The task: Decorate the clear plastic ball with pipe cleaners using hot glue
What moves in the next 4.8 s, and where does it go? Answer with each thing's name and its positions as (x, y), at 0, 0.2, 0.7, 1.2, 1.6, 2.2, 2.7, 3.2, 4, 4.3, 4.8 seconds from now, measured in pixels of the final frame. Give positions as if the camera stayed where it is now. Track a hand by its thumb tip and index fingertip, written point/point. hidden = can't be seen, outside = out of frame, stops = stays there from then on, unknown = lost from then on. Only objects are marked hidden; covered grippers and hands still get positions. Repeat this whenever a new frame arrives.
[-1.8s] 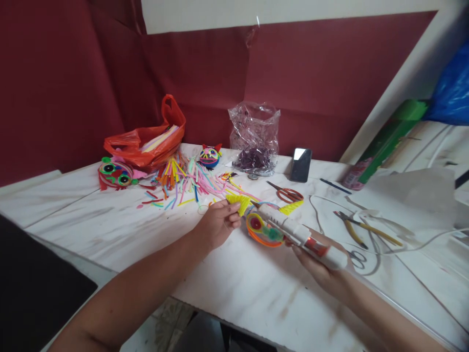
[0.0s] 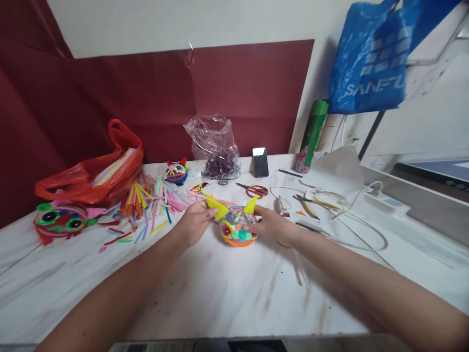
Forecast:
clear plastic ball decorated with pipe cleaners: (238, 226) (231, 225) (233, 226) (233, 228) (233, 229) (233, 228) (233, 233) (233, 234) (234, 234) (233, 234) (232, 231)
yellow pipe cleaner triangle ear: (217, 207) (207, 206) (211, 210) (213, 211) (213, 212) (211, 212) (215, 216) (215, 214) stops
right hand: (239, 229)/(240, 215) (228, 230)/(234, 216) (235, 235)/(235, 217) (237, 235)/(235, 218) (240, 218)/(238, 211) (243, 215)/(241, 208) (240, 237)/(232, 218) (239, 235)/(233, 220) (240, 233)/(233, 222) (239, 233)/(232, 221) (237, 230)/(231, 220)

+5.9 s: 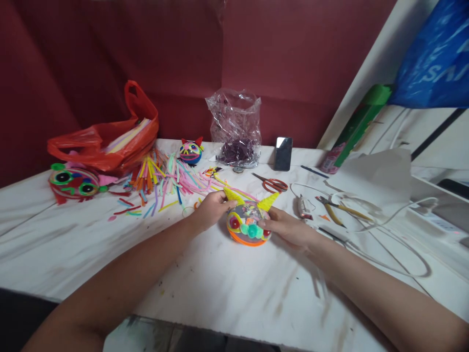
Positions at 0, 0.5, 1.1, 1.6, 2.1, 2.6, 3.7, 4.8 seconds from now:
clear plastic ball decorated with pipe cleaners: (248, 223) (249, 223) (241, 215) (241, 214) (242, 216) (243, 215) (243, 213) (245, 216)
left hand: (242, 204)/(238, 201) (237, 211)/(236, 195) (246, 230)/(234, 198) (246, 226)/(233, 194) (248, 231)/(237, 196) (248, 229)/(237, 198) (234, 197)/(232, 192) (236, 201)/(233, 194)
right hand: (257, 223)/(247, 212) (260, 222)/(249, 210) (255, 218)/(249, 206) (258, 214)/(258, 211) (242, 202)/(240, 206) (246, 198)/(249, 207) (263, 203)/(261, 199) (255, 203)/(256, 200)

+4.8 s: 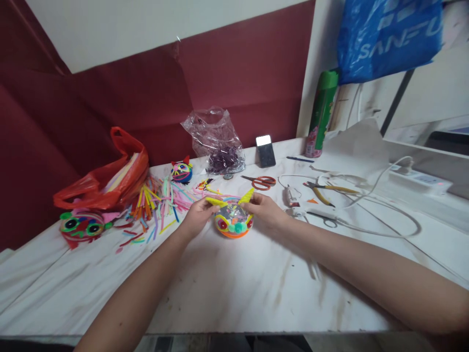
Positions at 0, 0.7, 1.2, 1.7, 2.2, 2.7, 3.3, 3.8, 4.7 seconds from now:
right hand: (239, 206)/(241, 203) (237, 207)/(241, 204) (238, 206)/(242, 205) (243, 205)/(238, 199) (244, 205)/(240, 211) (243, 205)/(242, 212) (247, 203)/(245, 191) (238, 218)/(236, 207) (236, 218)/(235, 208)

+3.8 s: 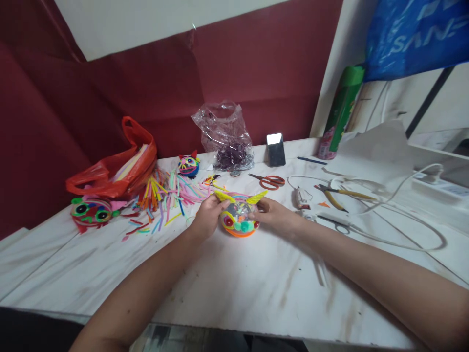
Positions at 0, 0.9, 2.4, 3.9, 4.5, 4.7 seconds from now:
yellow pipe cleaner triangle ear: (225, 198) (225, 194) (226, 195) (218, 224) (220, 209) (218, 200)
left hand: (231, 203)/(229, 196) (228, 203)/(226, 193) (239, 223)/(231, 203) (228, 231)/(225, 207) (227, 215)/(223, 210) (225, 208)/(222, 198)
right hand: (246, 216)/(243, 204) (244, 216)/(242, 206) (248, 219)/(243, 204) (245, 235)/(243, 205) (244, 229)/(243, 213) (243, 228)/(241, 210)

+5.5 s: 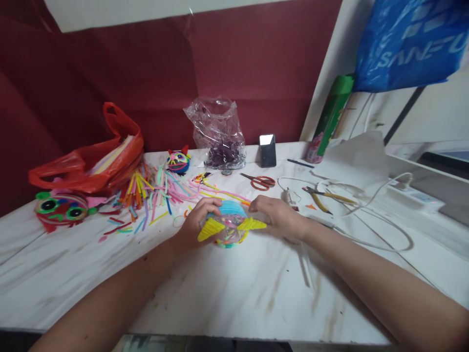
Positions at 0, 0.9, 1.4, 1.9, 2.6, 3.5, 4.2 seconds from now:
clear plastic ball decorated with pipe cleaners: (231, 224) (228, 216) (225, 217) (227, 218) (228, 217) (230, 216) (228, 211)
yellow pipe cleaner triangle ear: (211, 229) (210, 211) (215, 198) (217, 197) (221, 196) (224, 194) (219, 190)
left hand: (224, 234)/(219, 217) (222, 215)/(215, 205) (221, 205)/(219, 201) (218, 205)/(217, 202) (219, 203)/(218, 203) (218, 204)/(216, 204) (229, 218)/(222, 196)
right hand: (254, 222)/(250, 217) (257, 204)/(251, 194) (237, 208)/(230, 207) (229, 201)/(228, 206) (233, 201)/(231, 203) (233, 199)/(234, 200) (234, 182)/(235, 179)

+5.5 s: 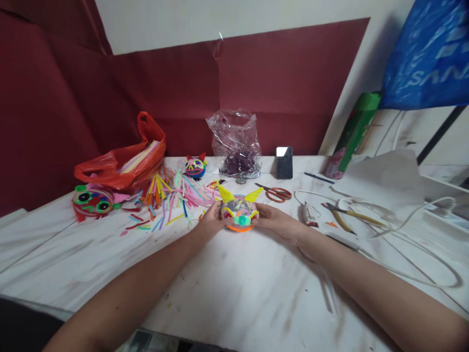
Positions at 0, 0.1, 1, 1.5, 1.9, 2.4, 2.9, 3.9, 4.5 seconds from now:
clear plastic ball decorated with pipe cleaners: (239, 214) (238, 214) (239, 214) (241, 215) (243, 218) (241, 219) (241, 219) (242, 224) (240, 224)
yellow pipe cleaner triangle ear: (226, 195) (225, 195) (225, 195) (228, 196) (235, 198) (233, 198) (234, 198) (239, 205) (234, 203)
left hand: (234, 219)/(228, 203) (235, 220)/(227, 202) (241, 228)/(230, 204) (243, 231)/(232, 203) (228, 209)/(226, 205) (231, 211)/(226, 209) (230, 210)/(224, 209) (233, 214)/(226, 212) (234, 212)/(226, 210)
right hand: (251, 221)/(243, 207) (249, 222)/(243, 207) (248, 223)/(246, 203) (248, 225)/(244, 205) (250, 223)/(246, 211) (249, 223)/(243, 211) (249, 223)/(244, 212) (254, 231)/(245, 217) (249, 229)/(245, 217)

